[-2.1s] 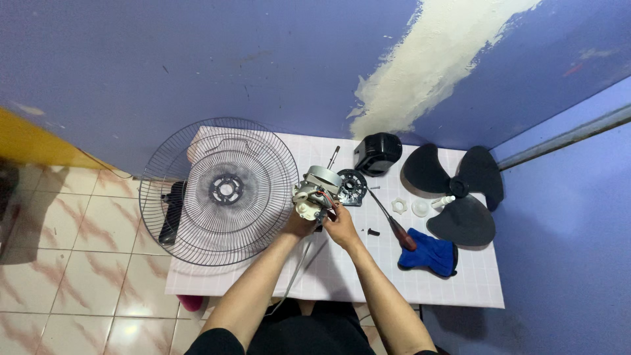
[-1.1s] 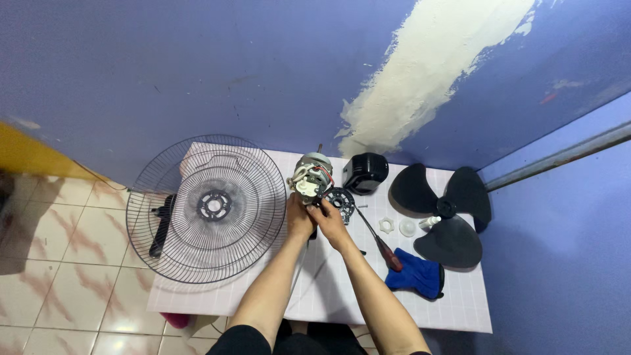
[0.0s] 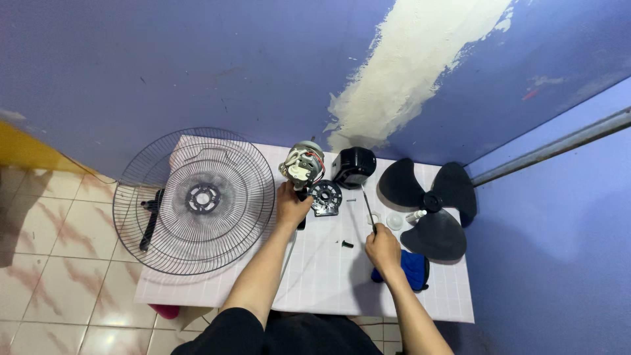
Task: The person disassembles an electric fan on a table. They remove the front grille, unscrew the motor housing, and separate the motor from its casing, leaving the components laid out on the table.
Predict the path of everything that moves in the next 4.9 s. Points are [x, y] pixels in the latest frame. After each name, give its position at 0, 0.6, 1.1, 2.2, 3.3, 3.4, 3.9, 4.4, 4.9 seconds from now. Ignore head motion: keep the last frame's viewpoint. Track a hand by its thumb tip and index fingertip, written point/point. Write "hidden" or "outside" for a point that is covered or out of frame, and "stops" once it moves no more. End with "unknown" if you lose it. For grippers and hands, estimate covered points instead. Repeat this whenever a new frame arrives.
red-handled screwdriver: [375, 228] [374, 210] [388, 196] [372, 159] [352, 149] [353, 148] [357, 147] stops
right hand: [372, 232]/[374, 225] [385, 223]/[384, 205] [392, 205]/[400, 186] [383, 143]/[405, 135] [355, 139]/[385, 111] [358, 138]/[387, 111] [366, 134]/[387, 108] [370, 129]/[388, 113] [372, 135]/[391, 115]

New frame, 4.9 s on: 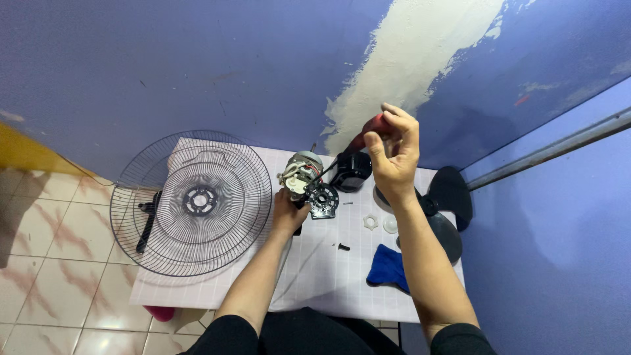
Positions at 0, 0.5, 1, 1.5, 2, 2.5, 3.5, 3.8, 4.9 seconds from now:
red-handled screwdriver: [354, 146] [347, 146] [348, 151] [344, 149] [367, 150] [375, 202] [381, 235] stops
right hand: [369, 138]/[387, 120] [367, 137]/[381, 118] [361, 137]/[382, 120] [356, 142]/[379, 118] [384, 140]/[412, 118] [366, 200]/[380, 186] [318, 214]/[338, 202] [309, 214]/[333, 206] [300, 193]/[304, 190]

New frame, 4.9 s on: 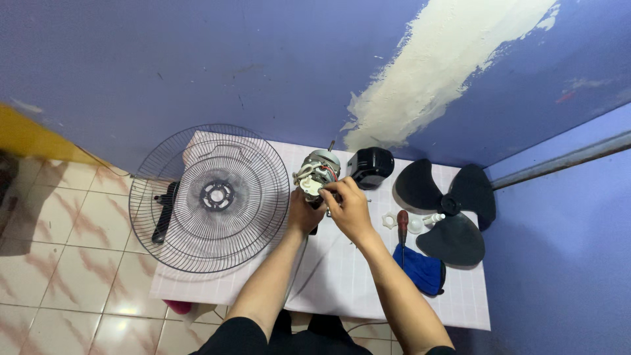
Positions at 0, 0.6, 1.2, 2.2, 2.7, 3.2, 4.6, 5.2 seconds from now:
small black plastic knob: [362, 246] [362, 246] [362, 246] [353, 239] [358, 234] [363, 230] [360, 248] [360, 248]
tiny dark screw: [320, 190] [320, 190] [349, 194] hidden hidden hidden [362, 237] [362, 237]
right hand: [322, 192]/[326, 188] [321, 192]/[322, 188] [350, 199]/[351, 195] [350, 240]/[350, 239] [350, 238]/[353, 237] [359, 232]/[363, 232] [340, 152]/[353, 134] [286, 207]/[279, 186]

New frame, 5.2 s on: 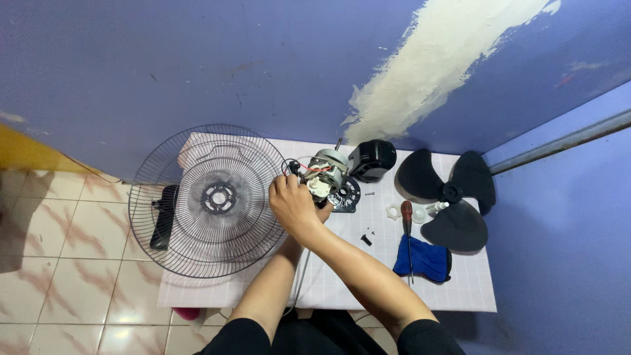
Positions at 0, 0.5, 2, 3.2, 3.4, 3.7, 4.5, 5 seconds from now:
fan motor on black stand: [323, 178] [322, 170] [324, 182] [315, 196] stops
left hand: [335, 206]/[314, 186] [332, 200]/[320, 181] [331, 205]/[325, 184] [330, 225]/[314, 214] [329, 228]/[314, 219] stops
right hand: [295, 205]/[286, 185] [307, 200]/[294, 188] [347, 184]/[347, 178] [402, 254]/[412, 247] [402, 252]/[411, 247] [402, 253]/[409, 250] [405, 248]/[410, 248] [411, 241]/[414, 242]

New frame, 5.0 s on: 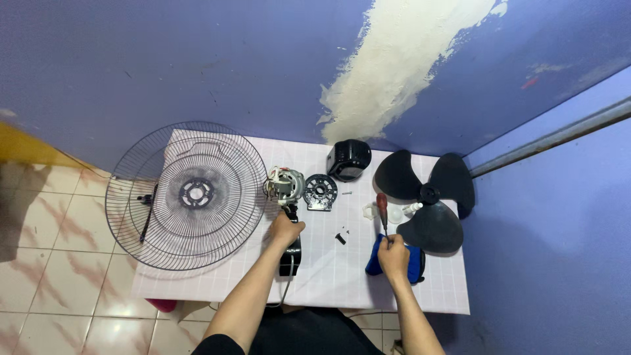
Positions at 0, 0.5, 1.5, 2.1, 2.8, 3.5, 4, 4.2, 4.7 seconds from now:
red-handled screwdriver: [385, 221] [376, 216] [324, 200] [315, 197] [316, 196] [318, 197] [318, 199] [313, 200] [303, 200]
right hand: [385, 238]/[389, 239] [368, 219]/[370, 209] [321, 201]/[332, 192] [313, 198]/[322, 189] [312, 198]/[321, 189] [314, 198]/[324, 189] [314, 198]/[324, 189] [312, 201]/[320, 190] [303, 199]/[316, 183]

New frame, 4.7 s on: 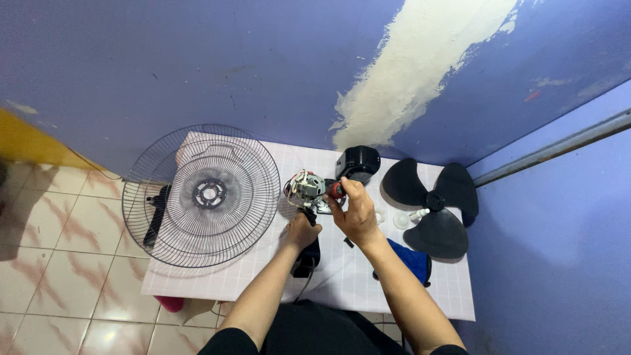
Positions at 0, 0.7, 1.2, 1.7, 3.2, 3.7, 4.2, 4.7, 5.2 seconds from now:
right hand: [326, 196]/[342, 178] [330, 193]/[338, 184] [332, 199]/[337, 187] [341, 196]/[343, 186] [339, 201]/[349, 186] [341, 195]/[350, 186] [343, 201]/[352, 187] [340, 197]/[350, 184] [335, 201]/[348, 185]

